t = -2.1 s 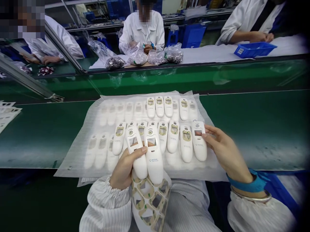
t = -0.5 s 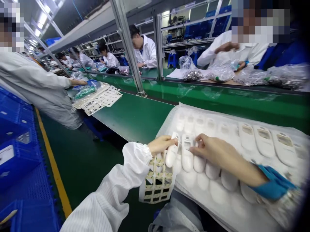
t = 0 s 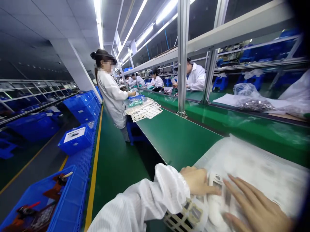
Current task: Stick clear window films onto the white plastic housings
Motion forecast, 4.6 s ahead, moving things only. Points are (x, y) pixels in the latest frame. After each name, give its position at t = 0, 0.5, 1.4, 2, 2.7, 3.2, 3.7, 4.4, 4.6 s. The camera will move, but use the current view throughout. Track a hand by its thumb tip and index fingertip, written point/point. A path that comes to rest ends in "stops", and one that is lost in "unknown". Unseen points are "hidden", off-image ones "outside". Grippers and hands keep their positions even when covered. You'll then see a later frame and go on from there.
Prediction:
white plastic housing: (232, 205) (217, 200) (244, 203) stops
white plastic housing: (215, 198) (204, 193) (222, 189) stops
backing sheet of window films: (186, 216) (179, 210) outside outside outside outside outside outside outside
clear window film with tan border: hidden hidden hidden outside (247, 194) (246, 192) (245, 194) (247, 194) (252, 185)
left hand: (226, 195)/(207, 184) (210, 185)/(207, 189) outside/(246, 231) outside (240, 231)/outside (237, 229)/outside (241, 226)/outside (238, 225)/(242, 231) (238, 226)/outside
right hand: (225, 211)/(223, 184) (207, 207)/(211, 183) outside/(268, 225) outside (253, 183)/(259, 198) (248, 182)/(254, 196) (247, 184)/(253, 197) (253, 186)/(254, 195) (262, 182)/(263, 191)

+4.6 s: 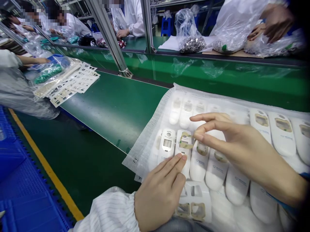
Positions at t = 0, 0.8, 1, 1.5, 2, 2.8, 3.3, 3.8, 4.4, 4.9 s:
backing sheet of window films: (193, 202) (197, 202) (197, 202) (197, 202) (196, 201) (187, 212) outside outside (168, 231) outside
clear window film with tan border: (186, 140) (184, 145) (184, 144) (184, 145) stops
left hand: (178, 179)/(182, 180) (182, 180)/(183, 182) (181, 181)/(183, 183) (181, 181)/(184, 182) (181, 180)/(183, 182) (173, 174)/(173, 183) (185, 208)/(185, 190) (178, 196)/(180, 200) (169, 174)/(165, 192) (157, 200)/(157, 163)
right hand: (194, 134)/(195, 140) (188, 136)/(189, 143) (187, 136)/(190, 144) (185, 136)/(188, 144) (188, 138)/(188, 144) (192, 161)/(183, 149) (177, 204)/(181, 205) (191, 202)/(185, 197) (186, 190)/(179, 179) (219, 208)/(215, 211)

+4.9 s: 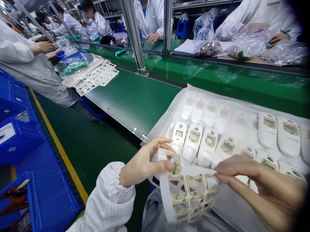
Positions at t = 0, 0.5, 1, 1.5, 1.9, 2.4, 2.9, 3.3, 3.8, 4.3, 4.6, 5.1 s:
backing sheet of window films: (186, 188) (197, 186) (194, 190) (182, 188) (188, 175) (189, 171) stops
clear window film with tan border: hidden hidden (191, 179) (192, 191) (180, 132) stops
left hand: (175, 164)/(173, 143) (194, 179)/(194, 169) (193, 175)/(189, 178) (181, 154)/(179, 168) (177, 160)/(179, 166) (175, 160)/(179, 161) (175, 159)/(179, 161) (175, 159)/(178, 161) (174, 157)/(177, 159) (178, 146)/(179, 149) (181, 144)/(180, 147) (183, 144)/(179, 146)
right hand: (223, 175)/(220, 174) (204, 180)/(202, 177) (204, 182)/(201, 178) (207, 212)/(192, 204) (184, 122)/(187, 131) (180, 124)/(183, 132) (180, 125)/(182, 132) (179, 124)/(185, 133) (179, 126)/(185, 133) (181, 125)/(183, 132) (185, 126)/(184, 132) (193, 133)/(187, 128)

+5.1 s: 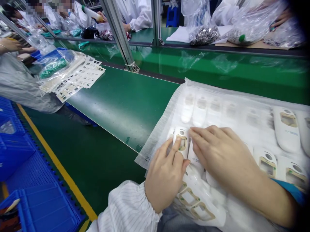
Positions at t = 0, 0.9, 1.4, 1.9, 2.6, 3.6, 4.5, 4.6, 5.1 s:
backing sheet of window films: (199, 200) (211, 219) hidden hidden hidden hidden hidden hidden hidden
left hand: (188, 160)/(182, 160) (176, 172)/(169, 184) unknown
right hand: (199, 143)/(190, 135) (221, 220)/(211, 202) unknown

